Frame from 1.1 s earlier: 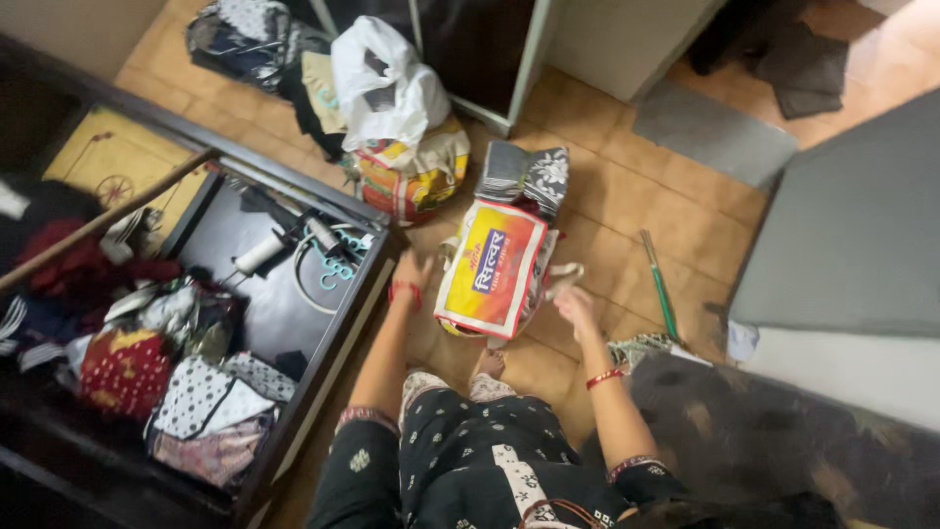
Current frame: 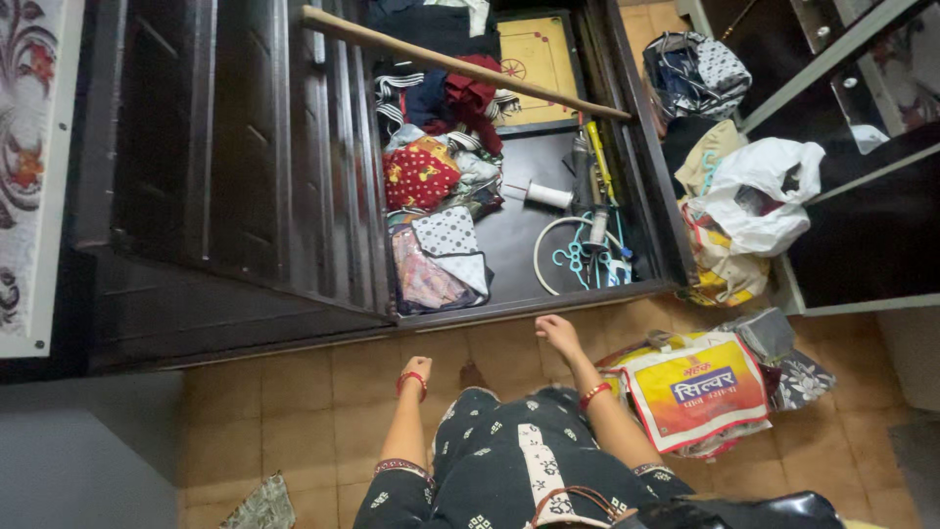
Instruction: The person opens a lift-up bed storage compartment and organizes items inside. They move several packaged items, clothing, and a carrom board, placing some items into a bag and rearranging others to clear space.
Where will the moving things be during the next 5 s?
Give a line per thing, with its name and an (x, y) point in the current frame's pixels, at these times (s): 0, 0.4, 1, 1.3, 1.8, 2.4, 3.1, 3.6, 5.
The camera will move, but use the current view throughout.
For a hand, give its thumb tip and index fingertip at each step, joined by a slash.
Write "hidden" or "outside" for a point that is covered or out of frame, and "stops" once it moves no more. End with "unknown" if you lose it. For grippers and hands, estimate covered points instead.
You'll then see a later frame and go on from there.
polka-dot and clear storage bag of clothes: (438, 262) (438, 262) (438, 262) (438, 262) (435, 252) (462, 235) (448, 236) (452, 258) (497, 201)
left hand: (434, 352)/(430, 354) (431, 346)/(426, 351) (437, 289)/(430, 291) (442, 275)/(441, 270) (428, 286)/(429, 283) (438, 276)/(437, 275) (421, 222)/(412, 221) (416, 203)/(404, 208) (470, 164)/(474, 163)
right hand: (536, 317)/(532, 318) (513, 284)/(510, 287) (505, 244)/(506, 250) (480, 252)/(494, 254) (489, 237)/(488, 248) (567, 205)/(561, 214) (456, 256)/(459, 257) (478, 271)/(483, 276) (496, 221)/(499, 242)

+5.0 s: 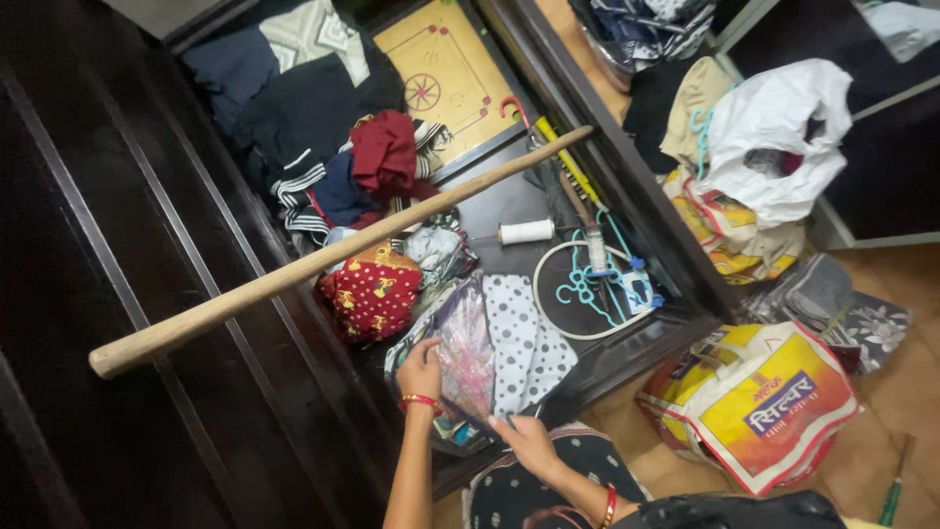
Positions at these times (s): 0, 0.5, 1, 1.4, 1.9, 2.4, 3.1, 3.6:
polka-dot and clear storage bag of clothes: (482, 353) (600, 414) outside outside outside (667, 503) (650, 493) (650, 493)
left hand: (432, 351)/(436, 342) (614, 512)/(629, 488) outside outside outside (699, 510)/(685, 486) (541, 516)/(525, 498) (491, 461)/(479, 447)
right hand: (495, 421)/(510, 442) outside outside outside outside outside outside (624, 504)/(617, 493)

